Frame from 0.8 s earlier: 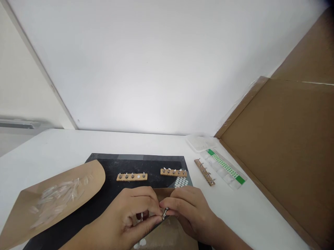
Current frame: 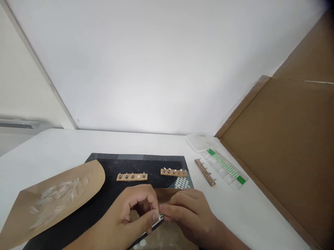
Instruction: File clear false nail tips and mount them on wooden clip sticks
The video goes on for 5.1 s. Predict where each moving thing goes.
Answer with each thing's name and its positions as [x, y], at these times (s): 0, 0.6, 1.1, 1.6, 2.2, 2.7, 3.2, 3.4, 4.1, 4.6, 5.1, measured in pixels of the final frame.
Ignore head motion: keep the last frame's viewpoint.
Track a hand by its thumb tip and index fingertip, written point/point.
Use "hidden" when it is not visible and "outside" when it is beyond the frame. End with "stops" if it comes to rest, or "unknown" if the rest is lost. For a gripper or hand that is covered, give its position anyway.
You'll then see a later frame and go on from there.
small metal nail tip stand: [160, 217] [158, 209] [161, 213] [166, 205] stops
left hand: [159, 210]/[156, 219] [152, 206]/[156, 213] [146, 196]/[149, 204] [151, 199]/[152, 208] [150, 198]/[151, 209] [152, 200]/[150, 210] [156, 205]/[153, 218] [160, 221]/[155, 230] [161, 220]/[160, 225] [163, 220]/[153, 227] [160, 219]/[154, 226]
right hand: [169, 213]/[161, 210] [168, 209]/[161, 208] [168, 212]/[163, 210] [171, 205]/[165, 202] stops

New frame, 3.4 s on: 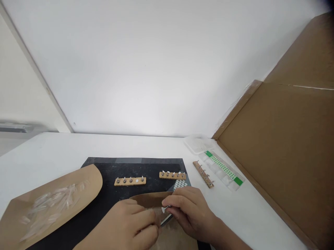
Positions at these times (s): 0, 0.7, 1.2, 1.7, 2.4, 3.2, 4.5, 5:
small metal nail tip stand: [165, 208] [166, 208] [165, 208] [165, 208] [166, 208] [163, 210] [141, 181] [136, 180]
left hand: [159, 226]/[154, 235] [161, 224]/[160, 230] [163, 225]/[152, 232] [159, 223]/[154, 232] [162, 230]/[151, 235] [160, 221]/[159, 216] [137, 188]/[142, 182] [131, 175]/[137, 174]
right hand: [170, 208]/[165, 204] [170, 208]/[165, 204] [170, 208]/[164, 204] [170, 208]/[164, 204] [170, 209]/[164, 205] [165, 210]/[163, 207] [163, 210]/[160, 199] [168, 206]/[160, 204]

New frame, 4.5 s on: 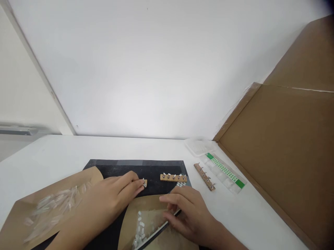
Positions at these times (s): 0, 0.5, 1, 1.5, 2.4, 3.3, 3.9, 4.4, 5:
small metal nail tip stand: [133, 182] [133, 182] [133, 182] [133, 182] [133, 181] [133, 178] [168, 216] [173, 225] [172, 232]
wooden nail stand base strip: [145, 183] [145, 183] [145, 183] [145, 183] [145, 183] [135, 182] stops
left hand: [138, 190]/[143, 184] [132, 177]/[138, 176] [135, 180]/[138, 179] [135, 182]/[139, 171] [132, 180]/[134, 183] [130, 176]/[129, 180] [162, 216]/[166, 221] [167, 226]/[170, 236] [163, 236]/[166, 242]
right hand: [165, 212]/[161, 201] [169, 209]/[161, 206] [169, 211]/[160, 211] [168, 213]/[160, 212] [169, 213]/[160, 212] [168, 211]/[160, 211] [171, 242]/[161, 210] [172, 240]/[170, 230] [168, 240]/[168, 237]

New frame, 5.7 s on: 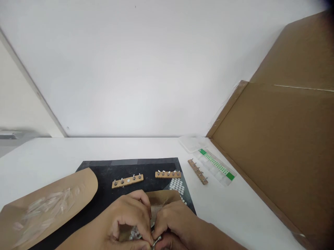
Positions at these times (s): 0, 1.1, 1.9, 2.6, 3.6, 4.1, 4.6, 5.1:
small metal nail tip stand: [157, 240] [155, 219] [158, 213] [164, 206] [166, 204] [165, 202] [167, 197] [168, 193]
left hand: [153, 248]/outside [148, 216]/[148, 226] [153, 207]/[149, 223] [139, 192]/[137, 214] [156, 223]/[144, 237] [159, 222]/[160, 221] [157, 222]/[163, 224] [156, 220]/[145, 228]
right hand: outside [156, 220]/[155, 219] [160, 217]/[157, 212] [164, 207]/[161, 207] [166, 206]/[164, 203] [165, 204]/[163, 200] [166, 201]/[164, 200] [169, 194]/[166, 199]

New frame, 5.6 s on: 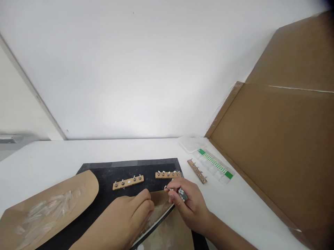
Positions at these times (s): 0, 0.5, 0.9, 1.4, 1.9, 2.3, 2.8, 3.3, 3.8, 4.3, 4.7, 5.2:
small metal nail tip stand: [170, 189] [162, 209] [161, 217] [160, 219] [131, 175] [129, 177] stops
left hand: [147, 210]/[148, 218] [154, 216]/[156, 212] [156, 216]/[162, 212] [155, 220]/[162, 222] [129, 177]/[131, 178] [128, 174]/[127, 179] [130, 177]/[129, 180] [130, 177]/[129, 180] [126, 182]/[127, 180] [123, 180]/[126, 179] [121, 180]/[121, 183] [122, 180]/[121, 185]
right hand: [170, 191]/[167, 195] [159, 216]/[160, 207] [156, 224]/[164, 217] [153, 229]/[161, 214] [157, 221]/[161, 202] [163, 207]/[162, 204] [165, 206]/[162, 207] stops

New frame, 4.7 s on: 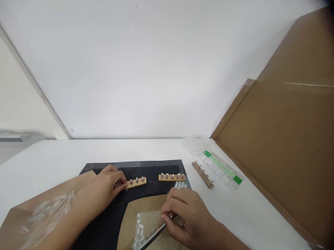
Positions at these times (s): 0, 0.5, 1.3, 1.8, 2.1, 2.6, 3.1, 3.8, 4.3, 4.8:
left hand: [123, 182]/[124, 185] [124, 182]/[123, 187] [123, 181]/[122, 187] [123, 181]/[121, 188] [123, 181]/[122, 183] [123, 181]/[123, 186] [125, 180]/[122, 188] [126, 180]/[123, 182] [121, 169]/[113, 178] [138, 188]/[135, 195]
right hand: [167, 215]/[165, 217] [168, 214]/[165, 216] [166, 215]/[164, 216] [166, 214]/[164, 216] [166, 214]/[164, 216] [166, 215]/[163, 216] [165, 215]/[163, 217] [165, 216]/[164, 217] [167, 210]/[164, 214] [171, 199]/[169, 201]

